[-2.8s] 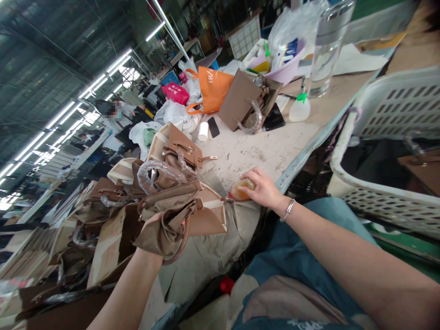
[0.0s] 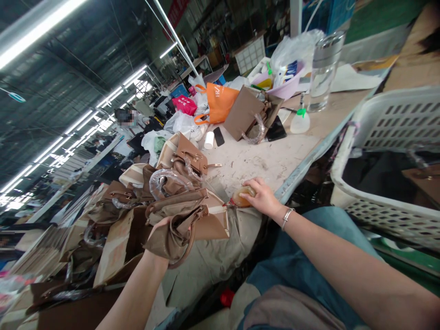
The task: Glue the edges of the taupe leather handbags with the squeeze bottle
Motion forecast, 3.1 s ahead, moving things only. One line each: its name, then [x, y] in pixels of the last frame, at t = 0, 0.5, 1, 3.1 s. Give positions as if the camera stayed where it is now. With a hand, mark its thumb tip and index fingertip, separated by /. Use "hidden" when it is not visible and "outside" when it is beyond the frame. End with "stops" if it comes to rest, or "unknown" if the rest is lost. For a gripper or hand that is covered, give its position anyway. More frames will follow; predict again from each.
amber glue squeeze bottle with red nozzle: [243, 197] [258, 181] [289, 174] [299, 177]
taupe leather handbag: hidden hidden [180, 227] [206, 142]
right hand: [243, 193]/[242, 186] [259, 175]/[263, 170] [293, 171]/[294, 170] [304, 173]/[303, 167]

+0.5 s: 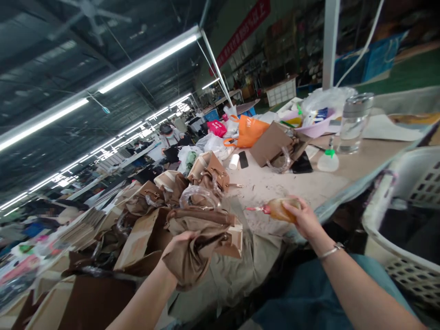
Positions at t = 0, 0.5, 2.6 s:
amber glue squeeze bottle with red nozzle: [280, 209] [314, 210] [325, 216]
taupe leather handbag: hidden [207, 232] [235, 163]
right hand: [283, 204]/[287, 200] [319, 207]/[320, 207] [330, 212]/[330, 206]

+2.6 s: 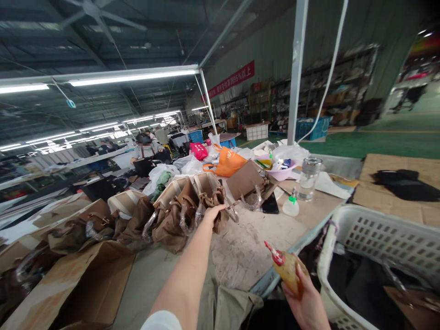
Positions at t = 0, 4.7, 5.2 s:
amber glue squeeze bottle with red nozzle: [289, 269] [253, 233] [253, 233]

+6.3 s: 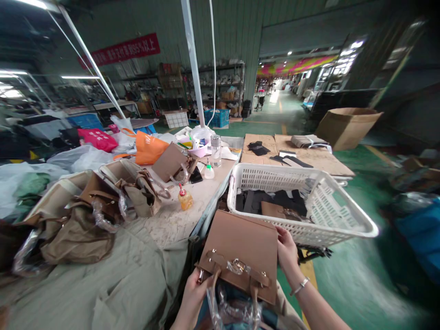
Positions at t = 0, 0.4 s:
left hand: [217, 269]/[214, 260] [219, 282]/[215, 278]
right hand: [270, 236]/[276, 229] [265, 234]/[265, 225]

